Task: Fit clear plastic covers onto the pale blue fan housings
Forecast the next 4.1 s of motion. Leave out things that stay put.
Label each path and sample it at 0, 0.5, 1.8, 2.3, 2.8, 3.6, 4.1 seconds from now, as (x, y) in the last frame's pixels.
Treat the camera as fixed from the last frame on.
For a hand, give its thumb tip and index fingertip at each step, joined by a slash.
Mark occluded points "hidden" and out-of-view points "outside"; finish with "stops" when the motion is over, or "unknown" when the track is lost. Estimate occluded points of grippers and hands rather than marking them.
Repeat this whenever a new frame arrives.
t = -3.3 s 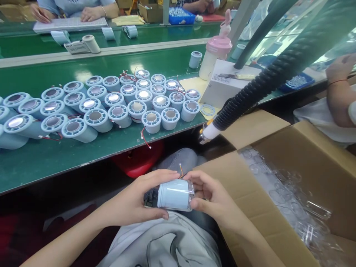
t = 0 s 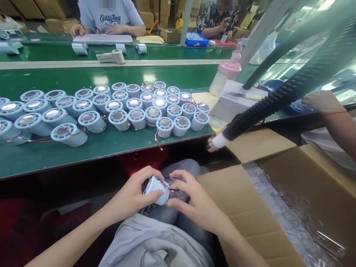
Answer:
pale blue fan housing: (157, 191) (171, 192) (173, 201) (173, 204) (174, 205) (176, 207) (174, 204)
clear plastic cover: (177, 190) (177, 193) (179, 200) (180, 203) (181, 205) (182, 206) (179, 203)
left hand: (162, 192)/(164, 182) (171, 207)/(175, 177) (169, 225)/(178, 181) (166, 226)/(177, 183) (167, 226)/(180, 188) (165, 228)/(179, 188) (170, 219)/(177, 179)
right hand: (169, 199)/(168, 196) (179, 184)/(183, 192) (186, 203)/(183, 186) (187, 186)/(181, 193) (186, 180)/(179, 219) (188, 219)/(180, 190) (189, 207)/(176, 187)

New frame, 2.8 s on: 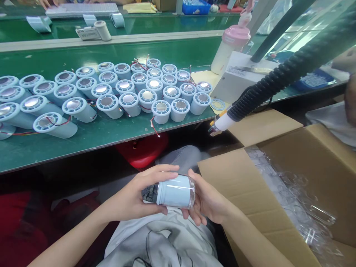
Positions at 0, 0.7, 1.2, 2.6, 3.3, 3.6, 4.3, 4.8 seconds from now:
pale blue fan housing: (174, 191) (176, 193) (176, 190) hidden (160, 166) (156, 164) (203, 143) (201, 148)
clear plastic cover: (181, 192) (181, 193) (179, 190) hidden (161, 169) (158, 167) (206, 147) (204, 152)
left hand: (166, 213)/(179, 176) (165, 215)/(178, 176) (170, 206)/(176, 166) unknown
right hand: (185, 166)/(179, 205) (188, 206)/(179, 177) (189, 194)/(175, 174) (267, 154)/(264, 157) (159, 173)/(163, 156) (158, 173)/(157, 158) (198, 152)/(204, 133) (195, 158)/(203, 133)

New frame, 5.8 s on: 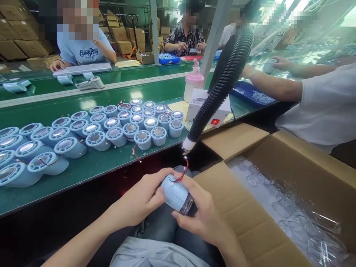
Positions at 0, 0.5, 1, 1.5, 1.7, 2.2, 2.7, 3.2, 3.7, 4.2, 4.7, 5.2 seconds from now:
pale blue fan housing: (175, 194) (179, 202) (177, 209) (175, 213) (173, 215) (172, 209) (167, 205) (151, 190) (112, 202) (77, 248) (89, 242) (90, 254)
clear plastic cover: (180, 198) (185, 205) (183, 211) (180, 215) (177, 216) (175, 210) (170, 206) (152, 194) (135, 200) (104, 163) (108, 162) (108, 162)
left hand: (167, 187)/(180, 176) (167, 198)/(177, 178) (167, 226)/(177, 181) (162, 237)/(174, 190) (162, 237)/(175, 193) (163, 223)/(171, 186) (165, 217)/(166, 184) (150, 182)/(154, 182) (106, 197)/(115, 193) (82, 264)/(90, 219) outside/(107, 228) outside/(116, 241)
right hand: (177, 211)/(173, 175) (178, 223)/(175, 180) (181, 227)/(172, 184) (183, 230)/(172, 193) (182, 234)/(170, 194) (174, 229)/(173, 186) (165, 223)/(166, 184) (153, 197)/(151, 182) (136, 208)/(138, 189) (98, 170)/(106, 150) (73, 253)/(85, 211) (84, 249)/(70, 239)

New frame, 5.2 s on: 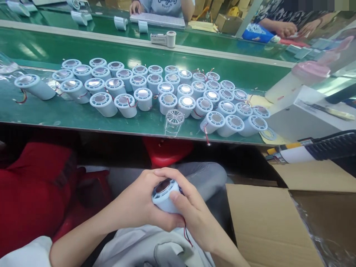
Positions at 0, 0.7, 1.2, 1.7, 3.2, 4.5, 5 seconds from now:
pale blue fan housing: (167, 197) (174, 201) (172, 201) (171, 203) (172, 205) (170, 205) (168, 203)
left hand: (181, 224)/(184, 198) (183, 228)/(185, 208) (183, 229)/(182, 207) (181, 231)/(179, 210) (183, 233)/(177, 214) (180, 235)/(178, 214) (180, 232)/(178, 207)
right hand: (168, 191)/(155, 176) (179, 207)/(162, 176) (177, 203)/(161, 177) (177, 209)/(160, 179) (176, 203)/(162, 179) (176, 211)/(161, 181) (174, 209)/(159, 179)

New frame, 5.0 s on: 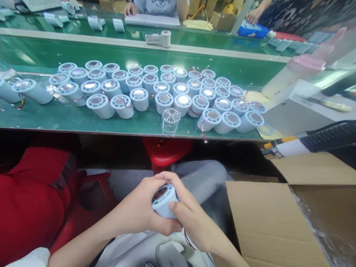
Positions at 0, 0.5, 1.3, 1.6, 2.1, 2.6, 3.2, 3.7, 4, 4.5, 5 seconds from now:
pale blue fan housing: (166, 202) (123, 170) (161, 182) (178, 176) (181, 174) (191, 190) (195, 195) (212, 188) (228, 183) (226, 189) (222, 189)
clear plastic cover: (171, 122) (182, 143) (202, 182) (199, 174) (200, 181) (199, 192) (204, 198) (219, 188) (238, 182) (235, 188) (229, 189)
left hand: (178, 229)/(176, 205) (111, 150)/(124, 157) (171, 163)/(170, 172) (187, 175)/(190, 171) (192, 189)/(191, 167) (188, 209)/(205, 178) (186, 214)/(209, 175) (216, 204)/(224, 161) (232, 191)/(240, 155) (217, 209)/(245, 159) (217, 204)/(244, 163)
right hand: (171, 207)/(156, 178) (154, 123)/(158, 110) (202, 195)/(193, 173) (202, 182)/(191, 174) (194, 189)/(195, 185) (217, 174)/(205, 178) (199, 218)/(210, 166) (220, 196)/(211, 169) (259, 200)/(241, 163) (272, 181)/(246, 182) (259, 165)/(227, 182)

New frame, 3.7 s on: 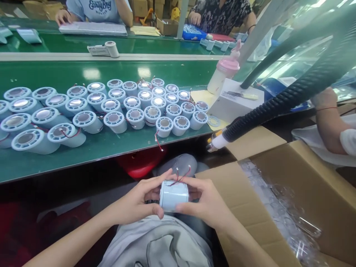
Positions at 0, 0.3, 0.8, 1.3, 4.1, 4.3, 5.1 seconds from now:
pale blue fan housing: (174, 197) (181, 191) (181, 196) (179, 196) (145, 70) stops
clear plastic cover: (177, 197) (185, 189) (185, 195) (183, 196) (148, 71) stops
pale blue fan housing: (115, 122) (115, 122) (115, 122) (115, 122) (108, 152) (132, 184) (166, 190)
left hand: (168, 217)/(176, 171) (171, 206)/(182, 164) (170, 222)/(184, 169) (170, 217)/(183, 173) (108, 141)/(108, 147) (127, 162)/(139, 176) (178, 184)/(175, 186)
right hand: (173, 207)/(169, 180) (193, 205)/(185, 172) (198, 186)/(191, 187) (193, 172)/(181, 190) unknown

